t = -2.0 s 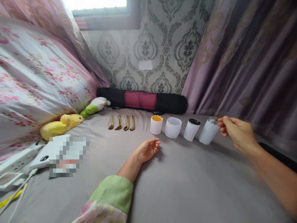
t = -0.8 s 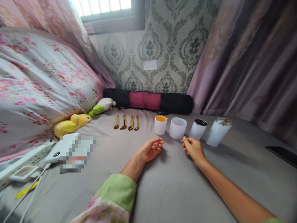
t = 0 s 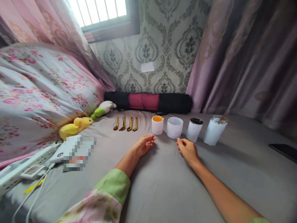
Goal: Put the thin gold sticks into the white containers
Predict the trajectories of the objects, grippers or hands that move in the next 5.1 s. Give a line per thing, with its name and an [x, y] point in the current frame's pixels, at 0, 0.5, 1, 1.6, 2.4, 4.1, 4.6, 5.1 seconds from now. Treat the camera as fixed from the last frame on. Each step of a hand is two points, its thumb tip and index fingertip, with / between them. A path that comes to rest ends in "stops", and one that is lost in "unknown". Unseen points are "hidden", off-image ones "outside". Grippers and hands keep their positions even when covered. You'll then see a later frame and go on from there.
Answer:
left hand: [154, 137]/[154, 136] [149, 132]/[147, 133] [139, 129]/[140, 129] [136, 127]/[137, 127] [137, 129]/[138, 128] [137, 129]/[137, 129] [137, 128]/[136, 128] [141, 124]/[139, 125]

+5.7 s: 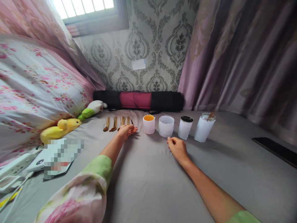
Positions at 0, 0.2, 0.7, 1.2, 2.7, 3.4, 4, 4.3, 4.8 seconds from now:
thin gold stick: [132, 123] [133, 124] [135, 127] [137, 129] [153, 117] [164, 130] [170, 137] stops
left hand: [135, 126]/[134, 126] [135, 127]/[136, 127] [139, 132]/[140, 130] [142, 135]/[143, 133] [147, 139]/[150, 134] [150, 142]/[154, 137] [152, 144]/[156, 139] stops
right hand: [169, 138]/[167, 144] [169, 138]/[167, 144] [169, 138]/[167, 144] [169, 138]/[167, 144] [168, 139]/[166, 142] [166, 140]/[164, 140] [162, 142]/[161, 138] [163, 140]/[161, 140] [164, 139]/[162, 139]

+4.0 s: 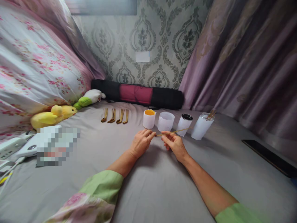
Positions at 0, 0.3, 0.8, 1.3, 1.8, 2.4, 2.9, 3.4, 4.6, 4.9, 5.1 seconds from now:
thin gold stick: [172, 133] [172, 134] [173, 134] [172, 134] [174, 134] [174, 133] [171, 135] [169, 135] [173, 135] [185, 135] [191, 135]
right hand: [164, 136]/[162, 133] [165, 134]/[162, 134] [166, 134]/[163, 134] [168, 133]/[165, 133] [167, 134]/[164, 135] [167, 135]/[165, 135] [174, 132]/[171, 133] [183, 128]/[179, 130] [193, 126]/[188, 128] [209, 126]/[204, 128] [216, 126]/[212, 129]

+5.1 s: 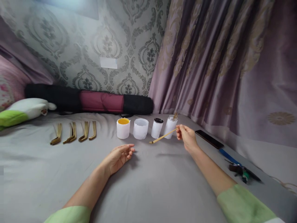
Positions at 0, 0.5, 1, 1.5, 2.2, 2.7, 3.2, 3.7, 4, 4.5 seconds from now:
thin gold stick: [164, 136] [171, 134] [179, 127] [186, 117] [187, 111] [187, 110] [184, 111] [178, 115] [176, 116] [176, 117]
right hand: [180, 125]/[177, 127] [188, 123]/[185, 125] [199, 117]/[196, 119] [207, 108]/[203, 109] [205, 103]/[200, 104] [203, 99]/[199, 102] [198, 99]/[194, 102] [185, 105]/[183, 107] [181, 109]/[179, 111] [179, 111]/[176, 114]

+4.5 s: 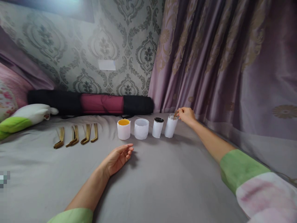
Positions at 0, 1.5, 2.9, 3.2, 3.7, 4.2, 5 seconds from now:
left hand: [129, 147]/[132, 145] [130, 147]/[132, 145] [129, 147]/[131, 145] [129, 146]/[131, 145] [129, 145]/[130, 145] [129, 145]/[130, 145] [124, 142]/[124, 141]
right hand: [179, 109]/[177, 112] [179, 111]/[177, 113] [181, 110]/[178, 112] [173, 117]/[170, 120] [160, 126]/[158, 130] [152, 137]/[150, 142] [153, 139]/[150, 144]

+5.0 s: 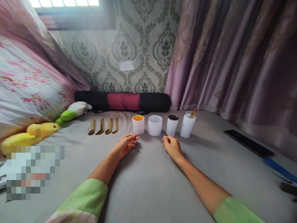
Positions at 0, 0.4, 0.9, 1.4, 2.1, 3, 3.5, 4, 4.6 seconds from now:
left hand: [137, 136]/[137, 136] [135, 136]/[135, 136] [128, 133]/[127, 133] unknown

